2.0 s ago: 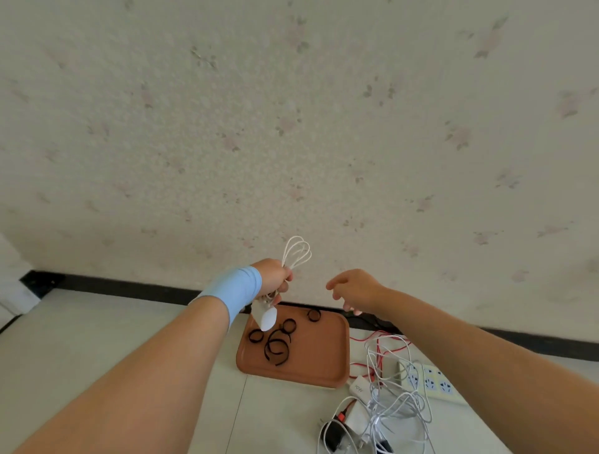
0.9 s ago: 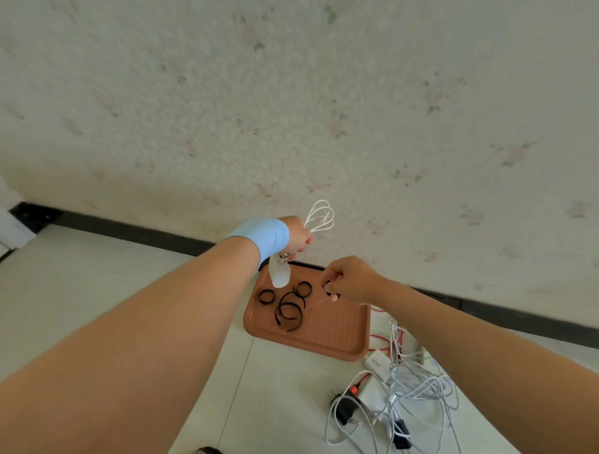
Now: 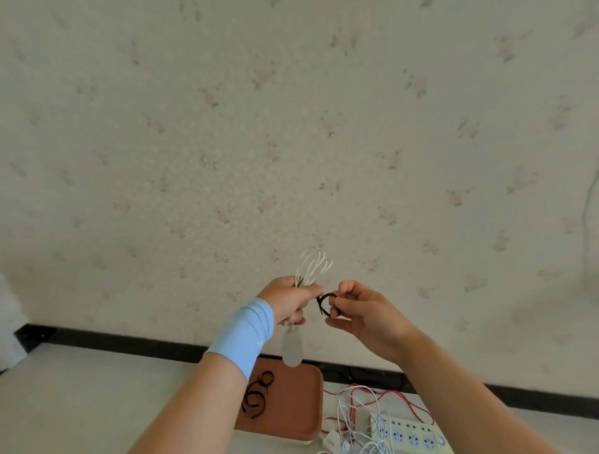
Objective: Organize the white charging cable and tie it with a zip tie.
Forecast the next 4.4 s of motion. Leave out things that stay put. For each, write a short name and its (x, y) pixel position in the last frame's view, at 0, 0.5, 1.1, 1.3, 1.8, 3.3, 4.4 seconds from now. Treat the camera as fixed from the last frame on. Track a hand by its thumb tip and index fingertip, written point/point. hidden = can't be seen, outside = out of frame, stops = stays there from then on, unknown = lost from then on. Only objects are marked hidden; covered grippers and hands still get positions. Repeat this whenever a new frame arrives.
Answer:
white charging cable with white adapter: (300, 304) (316, 297) (335, 305) (336, 305) (318, 290) (305, 319) (325, 325)
black strap cable tie: (328, 304) (361, 286) (348, 294) (345, 289) (331, 280) (315, 293) (333, 314)
left hand: (321, 288)/(315, 293) (330, 277)/(332, 281) (345, 285)/(353, 286) (342, 287)/(350, 297) (317, 259)/(333, 271) (305, 285)/(309, 299) (340, 300)/(339, 314)
right hand: (333, 306)/(335, 297) (367, 283)/(366, 286) (343, 287)/(343, 295) (344, 282)/(347, 291) (342, 297)/(337, 298) (321, 311)/(325, 314) (345, 297)/(334, 302)

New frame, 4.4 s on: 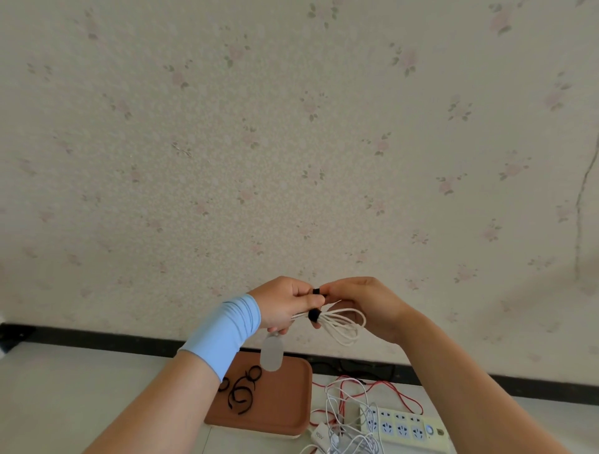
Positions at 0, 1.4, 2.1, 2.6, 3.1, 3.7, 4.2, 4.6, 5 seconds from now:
white charging cable with white adapter: (305, 324) (311, 299) (311, 305) (295, 313) (298, 323) (292, 324) (288, 326) (292, 308) (292, 295)
black strap cable tie: (314, 312) (312, 278) (319, 290) (309, 301) (313, 314) (306, 310) (303, 310) (296, 285) (287, 271)
left hand: (321, 297)/(320, 312) (307, 273)/(310, 287) (317, 274)/(316, 293) (312, 283)/(306, 305) (315, 304)/(313, 313) (310, 304)/(301, 300) (305, 317)/(312, 314) (296, 287)/(299, 300) (291, 276)/(298, 280)
right hand: (326, 293)/(314, 299) (315, 287)/(314, 283) (318, 288)/(326, 280) (312, 304)/(311, 292) (315, 320)/(317, 314) (309, 314)/(308, 306) (304, 313)/(303, 303) (311, 289)/(326, 256) (296, 326)/(293, 312)

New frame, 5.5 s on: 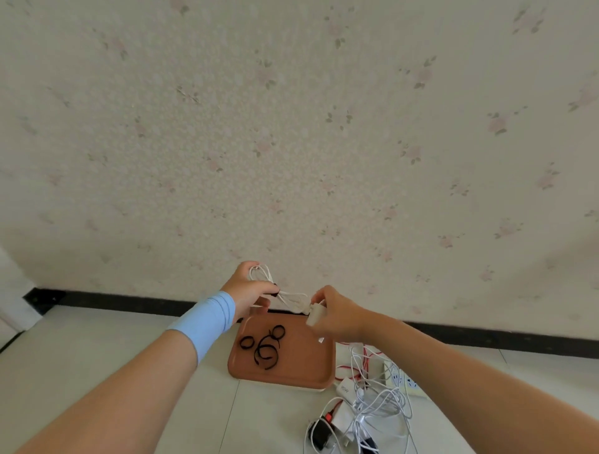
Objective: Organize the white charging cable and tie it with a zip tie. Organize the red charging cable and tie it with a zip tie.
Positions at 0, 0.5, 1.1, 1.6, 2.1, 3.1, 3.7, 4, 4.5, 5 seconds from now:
white charging cable with white adapter: (288, 299) (268, 394) (259, 407) stops
black strap cable tie: (275, 291) (258, 396) (248, 408) stops
black strap cable tie: (246, 343) (246, 343) (246, 343) (243, 345) (268, 352) (319, 368) stops
red charging cable with black adapter: (360, 374) (360, 374) (360, 374) (360, 374) (360, 374) (360, 374) (357, 376) (356, 377) (347, 381) (335, 319)
left hand: (277, 292)/(262, 265) (246, 383)/(238, 386) (237, 369)/(237, 373) (234, 363)/(244, 350) (268, 337)/(271, 336) (307, 416)/(312, 414) (319, 429)/(312, 420) (318, 425)/(321, 427) (322, 416)/(321, 405) (321, 319)/(322, 311)
right hand: (311, 329)/(311, 305) (288, 401)/(291, 380) (279, 413)/(282, 401) (281, 363)/(276, 355) (289, 345)/(283, 338) (347, 414)/(330, 396) (343, 417)/(339, 412) (331, 425)/(335, 414) (322, 409)/(335, 407) (334, 334)/(338, 343)

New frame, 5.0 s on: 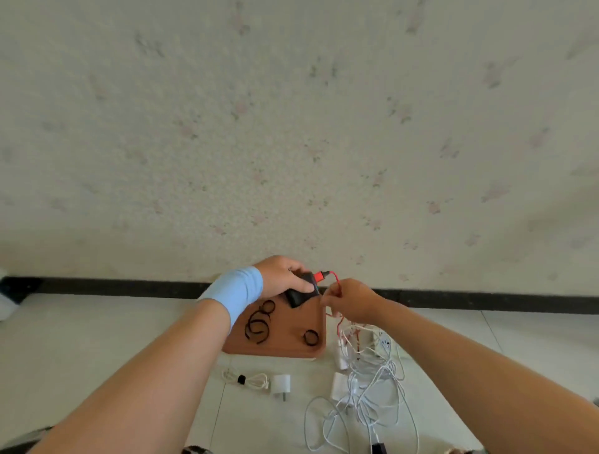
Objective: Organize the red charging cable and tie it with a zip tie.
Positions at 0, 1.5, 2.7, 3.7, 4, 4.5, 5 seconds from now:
red charging cable with black adapter: (326, 288) (305, 191) (330, 226) (297, 189) (283, 230) (319, 261) (310, 238)
left hand: (312, 288)/(312, 280) (254, 118)/(270, 116) (325, 196)/(342, 197) (240, 135)/(250, 144) (262, 167)/(262, 153) (330, 202)/(326, 219) (248, 160)/(267, 175)
right hand: (325, 303)/(329, 311) (352, 246)/(357, 270) (368, 176)/(352, 183) (344, 214)/(347, 240) (340, 233)/(346, 251) (327, 213)/(333, 232) (343, 237)/(345, 255)

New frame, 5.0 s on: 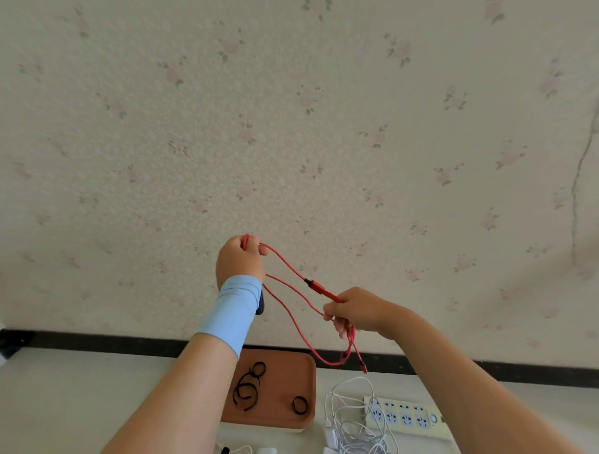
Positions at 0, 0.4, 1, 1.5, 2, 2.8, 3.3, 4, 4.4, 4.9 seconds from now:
red charging cable with black adapter: (298, 304) (307, 301) (317, 305) (315, 322) (316, 319) (310, 327) (311, 309) (314, 304) (317, 305) (334, 284)
left hand: (247, 240)/(262, 252) (269, 250)/(277, 260) (305, 269)/(317, 270) (325, 269)/(331, 266) (310, 258)/(316, 245) (319, 295)/(315, 311) (313, 286)/(303, 304) (281, 228)/(282, 248) (283, 229)/(280, 246) (321, 246)/(331, 264)
right hand: (325, 306)/(327, 322) (341, 280)/(329, 286) (336, 276)/(322, 279) (317, 284)/(312, 293) (333, 312)/(314, 307) (326, 314)/(309, 321) (350, 295)/(347, 298) (283, 321)/(284, 335) (298, 316)/(312, 334) (314, 278)/(315, 300)

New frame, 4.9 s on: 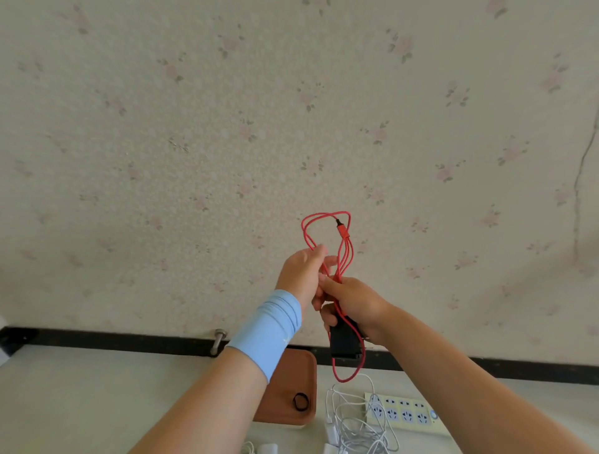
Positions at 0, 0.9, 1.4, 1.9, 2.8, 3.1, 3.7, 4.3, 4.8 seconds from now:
red charging cable with black adapter: (335, 281) (318, 290) (315, 291) (325, 308) (327, 306) (308, 296) (319, 295) (329, 301) (314, 299)
left hand: (322, 243)/(332, 261) (290, 243)/(294, 248) (265, 256)/(277, 264) (332, 326)/(331, 317) (325, 287)/(302, 303) (313, 279)/(316, 295) (300, 257)/(311, 262) (317, 252)/(322, 260) (296, 238)/(292, 255)
right hand: (315, 275)/(316, 297) (295, 307)/(294, 313) (314, 310)/(322, 331) (319, 306)/(331, 320) (326, 310)/(312, 296) (329, 288)/(322, 302) (315, 279)/(311, 294) (313, 306)/(306, 321) (298, 307)/(302, 320)

